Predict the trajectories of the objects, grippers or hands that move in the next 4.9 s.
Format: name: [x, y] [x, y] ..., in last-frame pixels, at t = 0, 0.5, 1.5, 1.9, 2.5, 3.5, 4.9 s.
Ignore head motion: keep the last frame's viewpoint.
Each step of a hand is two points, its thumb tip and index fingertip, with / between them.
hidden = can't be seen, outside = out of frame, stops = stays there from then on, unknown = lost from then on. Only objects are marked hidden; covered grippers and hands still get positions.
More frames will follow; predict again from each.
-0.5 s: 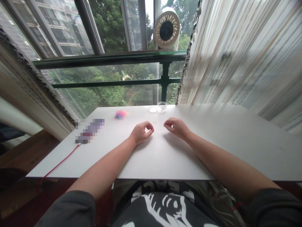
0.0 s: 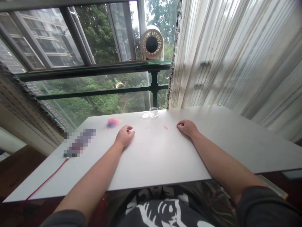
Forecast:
left hand: [134, 132]/[133, 130] [130, 131]/[131, 131] [134, 132]/[134, 128] [119, 134]/[119, 132] [117, 132]/[118, 131] [109, 134]/[109, 132] [121, 130]/[121, 128]
right hand: [178, 126]/[177, 126] [178, 127]/[178, 127] [184, 122]/[182, 123] [179, 124]/[178, 126] [149, 143]/[149, 146] [151, 142]/[151, 145] [151, 142]/[151, 144]

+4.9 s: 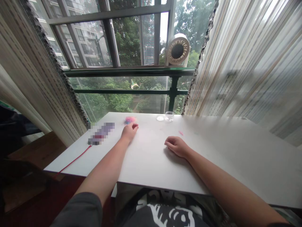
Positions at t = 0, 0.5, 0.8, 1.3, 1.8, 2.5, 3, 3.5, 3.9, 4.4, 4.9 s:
left hand: [137, 127]/[137, 126] [147, 131]/[147, 130] [149, 132]/[149, 130] [150, 131]/[149, 131] [139, 130]/[140, 130] [124, 129]/[122, 124] [123, 128]/[123, 125] [124, 129]/[125, 125] [123, 128]/[123, 125] [128, 125]/[126, 124] [149, 132]/[150, 132]

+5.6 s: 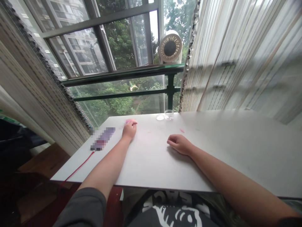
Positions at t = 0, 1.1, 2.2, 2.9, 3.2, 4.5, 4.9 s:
left hand: [135, 126]/[137, 124] [136, 123]/[136, 124] [170, 134]/[169, 133] [167, 141]/[166, 138] [167, 140]/[167, 139] [147, 132]/[147, 131] [163, 137]/[162, 133]
right hand: [169, 142]/[169, 145] [169, 142]/[170, 145] [171, 137]/[171, 137] [171, 139]/[171, 140] [171, 139]/[171, 141] [171, 141]/[171, 142] [169, 141]/[168, 138]

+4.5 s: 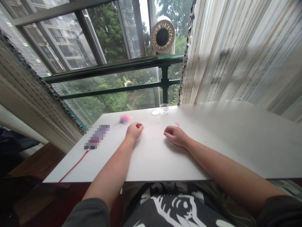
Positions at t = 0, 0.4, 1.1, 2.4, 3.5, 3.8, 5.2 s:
small yellow rubber band: hidden hidden [162, 133] hidden [145, 128] stops
left hand: [142, 127]/[142, 126] [158, 132]/[157, 127] [163, 135]/[161, 131] [145, 129]/[145, 129] [113, 123]/[115, 124] [127, 123]/[127, 123] [160, 131]/[160, 132]

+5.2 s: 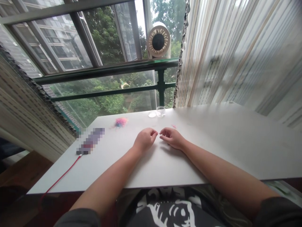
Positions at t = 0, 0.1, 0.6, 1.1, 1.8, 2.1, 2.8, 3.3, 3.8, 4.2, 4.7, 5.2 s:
left hand: [157, 134]/[157, 136] [158, 136]/[158, 137] [157, 138]/[158, 139] [158, 139]/[158, 139] [154, 137]/[155, 137] [141, 134]/[142, 134] [138, 134]/[139, 130] [144, 132]/[144, 129] [139, 130]/[140, 128] [135, 132]/[136, 131] [118, 132]/[116, 130] [117, 132]/[117, 131]
right hand: [161, 137]/[160, 136] [161, 137]/[161, 138] [162, 138]/[161, 139] [162, 138]/[162, 139] [162, 139]/[161, 139] [162, 139]/[161, 140] stops

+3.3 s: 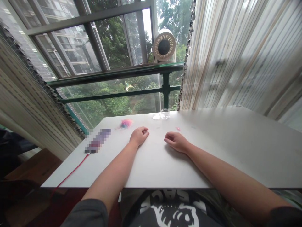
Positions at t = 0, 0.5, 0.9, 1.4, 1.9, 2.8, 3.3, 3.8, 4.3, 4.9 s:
left hand: [149, 134]/[148, 131] [144, 131]/[145, 129] [140, 133]/[141, 132] [123, 133]/[121, 130] [123, 133]/[122, 132] [128, 128]/[124, 126] [126, 127]/[124, 123] [115, 124]/[118, 122] [111, 123]/[115, 124] [115, 130]/[116, 128]

